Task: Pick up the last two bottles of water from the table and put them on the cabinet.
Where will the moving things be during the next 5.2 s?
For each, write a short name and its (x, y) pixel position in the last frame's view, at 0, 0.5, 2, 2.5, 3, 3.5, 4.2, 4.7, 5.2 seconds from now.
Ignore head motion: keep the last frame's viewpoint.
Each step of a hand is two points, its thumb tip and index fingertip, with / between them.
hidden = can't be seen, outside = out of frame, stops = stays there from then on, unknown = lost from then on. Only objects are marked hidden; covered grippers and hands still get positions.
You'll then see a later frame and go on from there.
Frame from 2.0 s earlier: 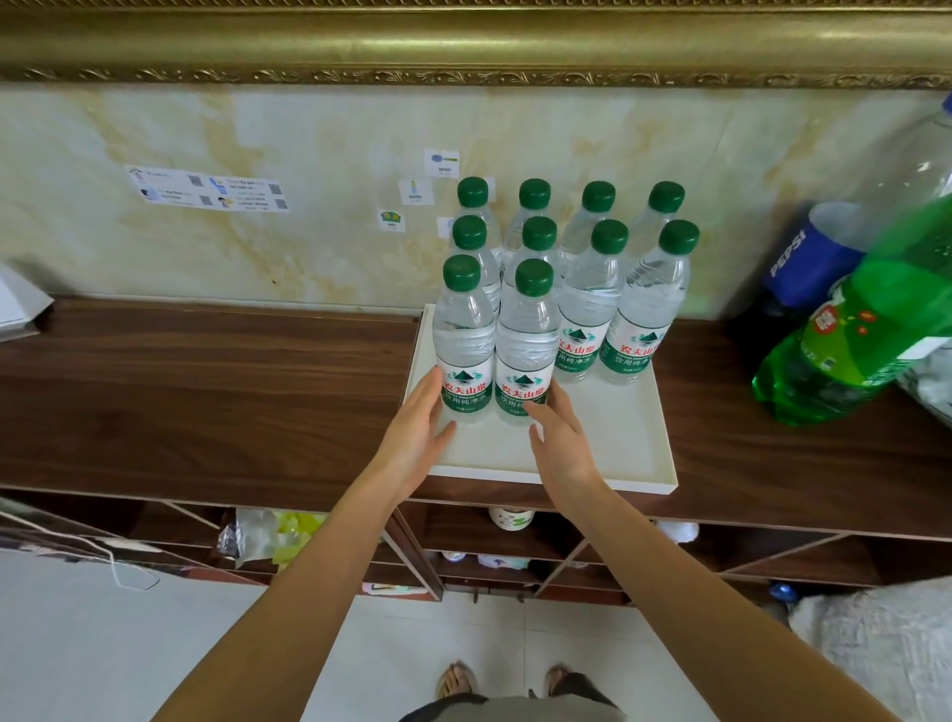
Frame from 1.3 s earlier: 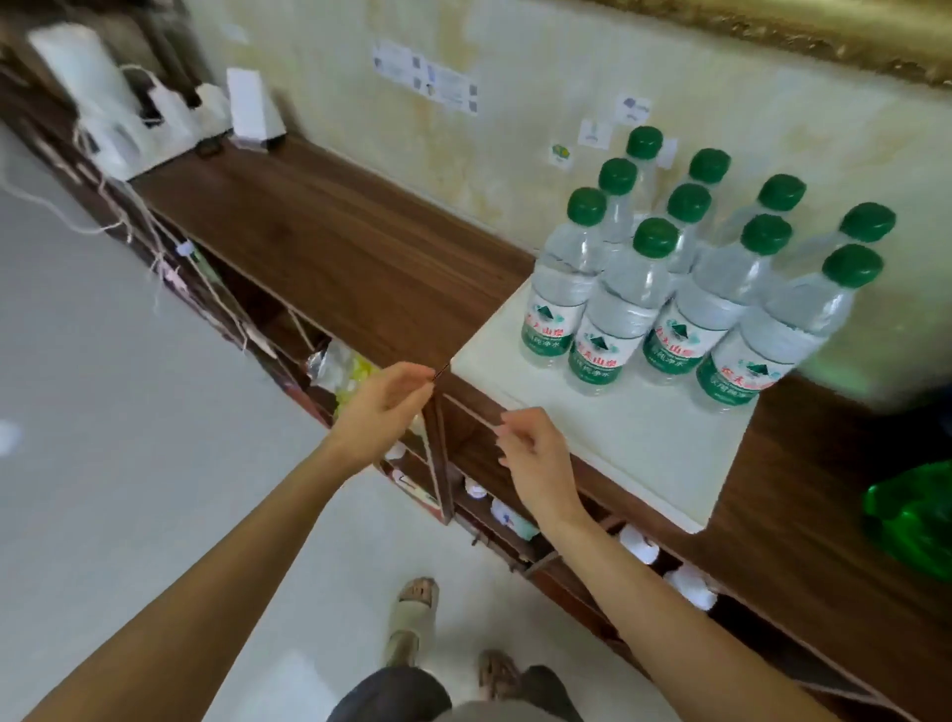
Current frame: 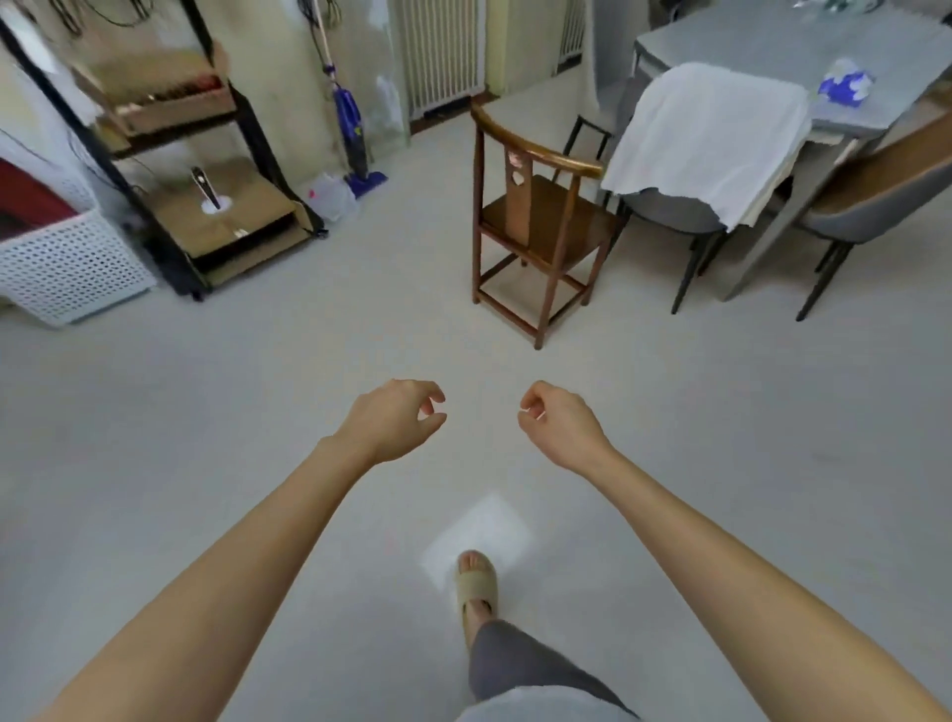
left hand: (444, 409)/(442, 398) (315, 181)/(316, 181) outside outside outside outside outside outside outside/(868, 3)
right hand: (525, 411)/(523, 406) (368, 171)/(373, 173) outside outside outside outside outside outside outside

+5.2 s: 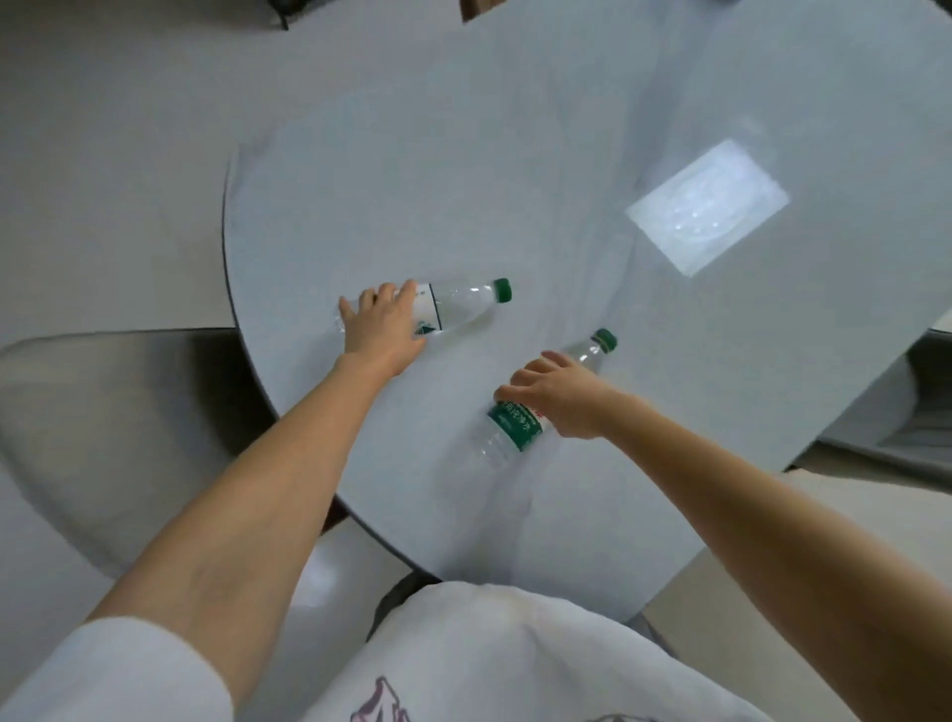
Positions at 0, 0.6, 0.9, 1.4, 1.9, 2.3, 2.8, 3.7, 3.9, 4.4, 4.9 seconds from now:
clear water bottle with green cap: (424, 308) (437, 324) (444, 330) (710, 466) outside outside outside outside outside outside outside
clear water bottle with green cap: (541, 402) (543, 401) (550, 414) (823, 585) outside outside outside outside outside outside outside
left hand: (422, 337)/(409, 287) (449, 349)/(418, 306) (463, 348)/(431, 321) (754, 479)/(724, 469) outside outside outside outside outside outside outside
right hand: (546, 415)/(493, 389) (521, 378)/(591, 380) (527, 406)/(563, 400) (827, 564)/(808, 546) outside outside outside outside outside outside outside

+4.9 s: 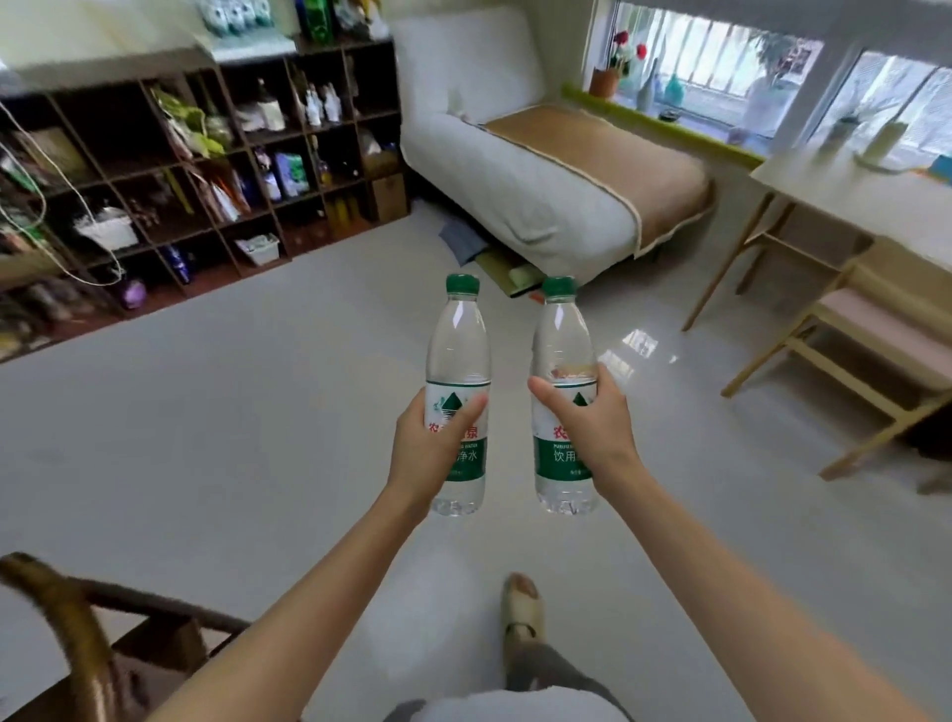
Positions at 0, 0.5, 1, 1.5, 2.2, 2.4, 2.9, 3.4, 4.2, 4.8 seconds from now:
clear water bottle with green cap: (457, 397) (383, 185) (315, 92) (302, 46) outside outside (248, 7) stops
clear water bottle with green cap: (565, 399) (450, 182) (367, 88) (343, 43) (293, 2) outside outside (269, 4) (270, 10) (266, 11)
left hand: (479, 397)/(471, 395) (395, 178)/(390, 183) (324, 82)/(319, 90) (310, 40)/(305, 41) outside outside (261, 10)/(243, 4) (262, 19)/(241, 11) (260, 25)/(250, 26) (269, 43)/(255, 46)
right hand: (529, 382)/(558, 373) (427, 172)/(440, 172) (350, 81)/(361, 79) (328, 35)/(337, 35) outside outside outside (266, 10)/outside (274, 23)/(275, 17) (271, 26)/(275, 21)

